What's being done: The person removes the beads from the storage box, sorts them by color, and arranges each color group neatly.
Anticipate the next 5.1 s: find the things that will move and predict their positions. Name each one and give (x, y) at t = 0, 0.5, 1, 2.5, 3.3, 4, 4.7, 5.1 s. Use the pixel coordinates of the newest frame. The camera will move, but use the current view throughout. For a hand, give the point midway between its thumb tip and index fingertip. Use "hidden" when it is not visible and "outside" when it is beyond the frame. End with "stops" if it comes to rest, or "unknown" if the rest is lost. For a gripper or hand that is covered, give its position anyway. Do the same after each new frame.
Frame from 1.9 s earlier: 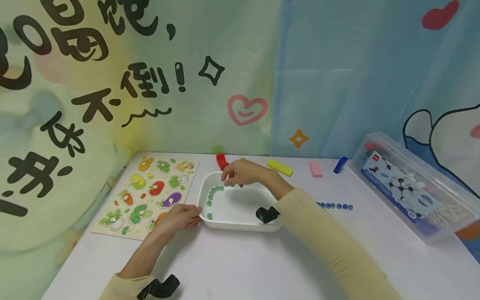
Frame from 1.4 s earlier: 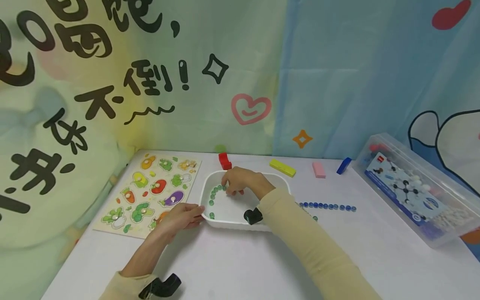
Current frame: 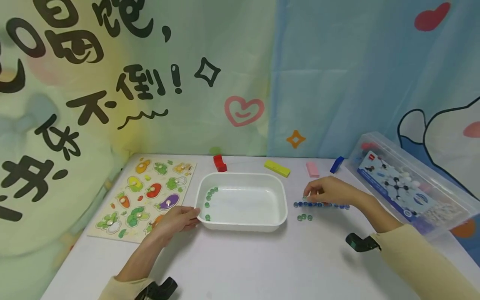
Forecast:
green glass bead: (305, 198) (317, 218) (314, 219) hidden (313, 218) stops
green glass bead: (216, 189) (216, 189) (216, 189) (216, 189) (219, 191) (253, 176) (324, 219) (319, 219)
right hand: (309, 198) (322, 217) (318, 217) (227, 185) (229, 194) (260, 178) (327, 217) (322, 217)

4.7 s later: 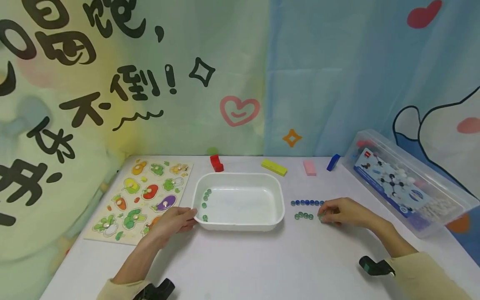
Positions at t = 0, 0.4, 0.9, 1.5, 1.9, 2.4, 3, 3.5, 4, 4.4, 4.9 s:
green glass bead: (209, 191) (209, 191) (209, 191) (209, 191) (209, 191) (209, 191) (211, 194) (218, 188) (280, 181) (319, 206) (323, 217)
right hand: (323, 215) (319, 216) (318, 214) (294, 181) (241, 181) (217, 190) (220, 197) (226, 188) (284, 181) (322, 206) (325, 216)

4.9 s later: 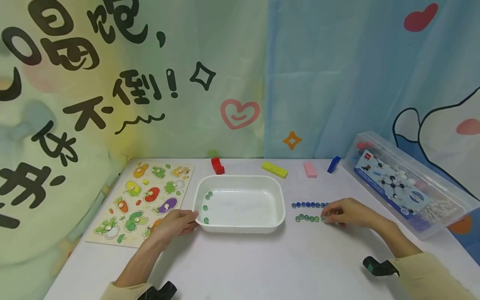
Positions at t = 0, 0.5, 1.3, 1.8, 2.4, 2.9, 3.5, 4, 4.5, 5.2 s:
green glass bead: (210, 193) (210, 193) (210, 193) (210, 193) (210, 193) (210, 198) (218, 190) (289, 185) (332, 217) (328, 220)
right hand: (326, 218) (325, 218) (308, 194) (235, 184) (219, 195) (218, 200) (228, 190) (295, 185) (336, 215) (331, 219)

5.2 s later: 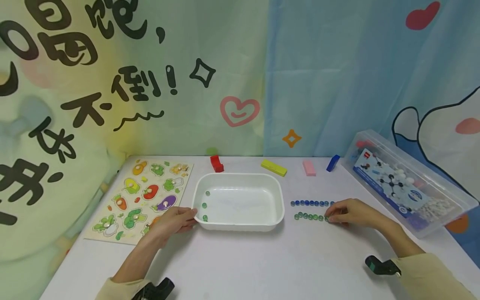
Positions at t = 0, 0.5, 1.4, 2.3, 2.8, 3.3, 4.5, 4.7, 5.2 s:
green glass bead: (208, 193) (208, 193) (208, 193) (206, 193) (206, 194) (233, 174) (332, 218) stops
right hand: (329, 217) (329, 215) (234, 177) (214, 194) (215, 194) (242, 175) (336, 217) (335, 217) (338, 211)

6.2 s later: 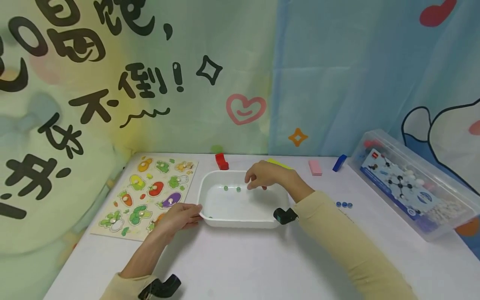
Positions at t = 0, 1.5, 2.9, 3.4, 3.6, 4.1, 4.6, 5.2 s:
green glass bead: (239, 189) (241, 187) (344, 218) stops
right hand: (253, 186) (248, 187) (347, 219) (348, 218) (351, 206) (303, 173) (238, 182) (225, 190)

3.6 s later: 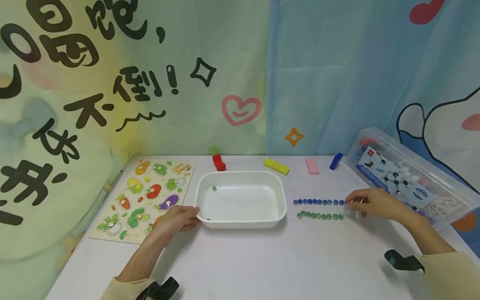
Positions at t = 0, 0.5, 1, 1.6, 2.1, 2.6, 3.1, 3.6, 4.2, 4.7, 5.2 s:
green glass bead: (214, 188) (214, 188) (214, 188) (214, 188) (215, 188) (219, 188) (221, 187) (274, 177) (349, 217) stops
right hand: (348, 204) (299, 172) (235, 182) (222, 191) (227, 191) (234, 188) (232, 187) (282, 177) (351, 212) (347, 214) (349, 200)

